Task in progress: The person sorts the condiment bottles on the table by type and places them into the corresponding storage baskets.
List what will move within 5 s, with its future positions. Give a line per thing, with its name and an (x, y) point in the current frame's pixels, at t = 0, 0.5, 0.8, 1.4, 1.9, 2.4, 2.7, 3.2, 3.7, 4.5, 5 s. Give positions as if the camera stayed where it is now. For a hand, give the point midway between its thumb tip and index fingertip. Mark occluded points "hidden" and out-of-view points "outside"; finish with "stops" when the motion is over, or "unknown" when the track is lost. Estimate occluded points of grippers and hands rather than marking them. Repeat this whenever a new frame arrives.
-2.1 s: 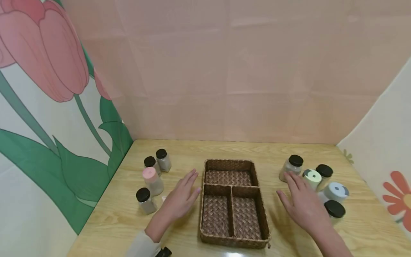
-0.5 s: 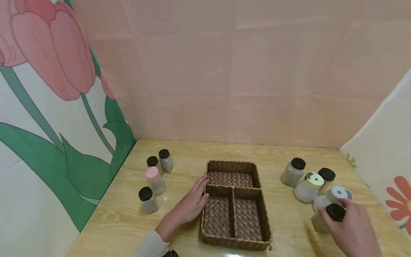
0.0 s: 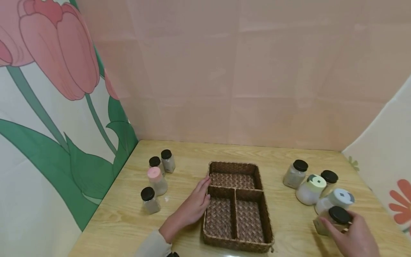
square spice jar with black lid: (331, 221) (332, 221) (331, 215) (316, 204) (301, 193) (291, 187) (284, 183) (271, 176) (259, 171) (247, 170) (237, 173)
right hand: (336, 216) (335, 221) (336, 215) (325, 205) (310, 196) (299, 189) (292, 181) (280, 178) (267, 172) (255, 171) (246, 172)

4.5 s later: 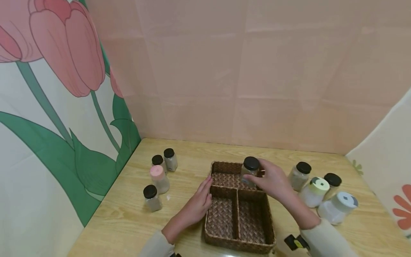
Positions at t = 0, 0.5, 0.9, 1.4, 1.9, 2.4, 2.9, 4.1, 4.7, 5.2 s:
square spice jar with black lid: (249, 171) (240, 173) (235, 175) (229, 180) (224, 187) (223, 191) (223, 194) stops
right hand: (257, 172) (248, 173) (243, 174) (236, 178) (232, 184) (232, 188) (232, 192) (239, 187) (268, 184) (284, 185)

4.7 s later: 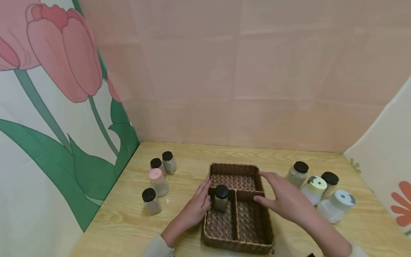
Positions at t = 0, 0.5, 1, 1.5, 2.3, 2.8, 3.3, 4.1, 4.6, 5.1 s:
right hand: (265, 184) (281, 185) (300, 187) (320, 188) (349, 191) (357, 192) (355, 195) (350, 204) stops

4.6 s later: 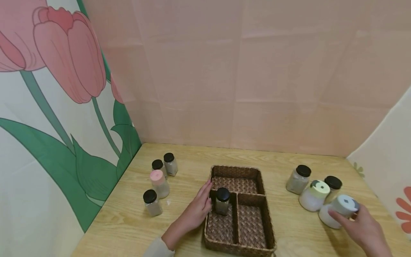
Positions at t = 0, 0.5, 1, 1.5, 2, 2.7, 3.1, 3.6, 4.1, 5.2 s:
round shaker with light blue lid: (338, 212) (339, 210) (338, 210) (327, 204) (309, 194) (290, 182) (283, 180) (272, 176) (264, 175) (257, 177)
right hand: (353, 209) (355, 208) (351, 208) (340, 199) (322, 189) (302, 178) (294, 174) (283, 169) (275, 168) (267, 170)

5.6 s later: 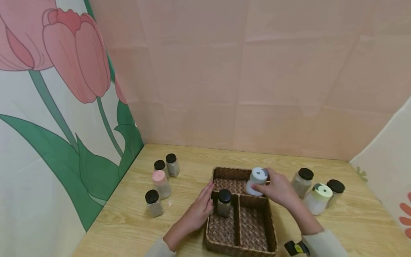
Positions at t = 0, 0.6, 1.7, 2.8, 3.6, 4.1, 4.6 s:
right hand: (266, 179) (264, 187) (292, 179) (335, 189) (337, 189) (332, 190) (328, 193)

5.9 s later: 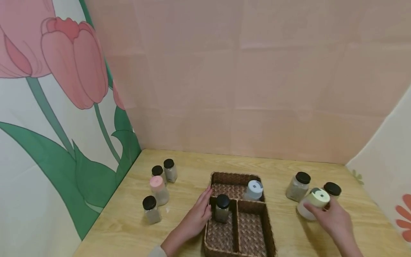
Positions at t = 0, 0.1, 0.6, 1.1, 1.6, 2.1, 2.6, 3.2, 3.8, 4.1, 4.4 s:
round shaker with light green lid: (313, 204) (313, 204) (309, 199) (296, 189) (278, 178) (263, 167) (252, 166) (243, 169) (239, 178) (238, 181) (237, 182)
right hand: (324, 199) (324, 200) (318, 198) (307, 185) (288, 172) (271, 164) (261, 163) (252, 167) (248, 177) (247, 180) (246, 181)

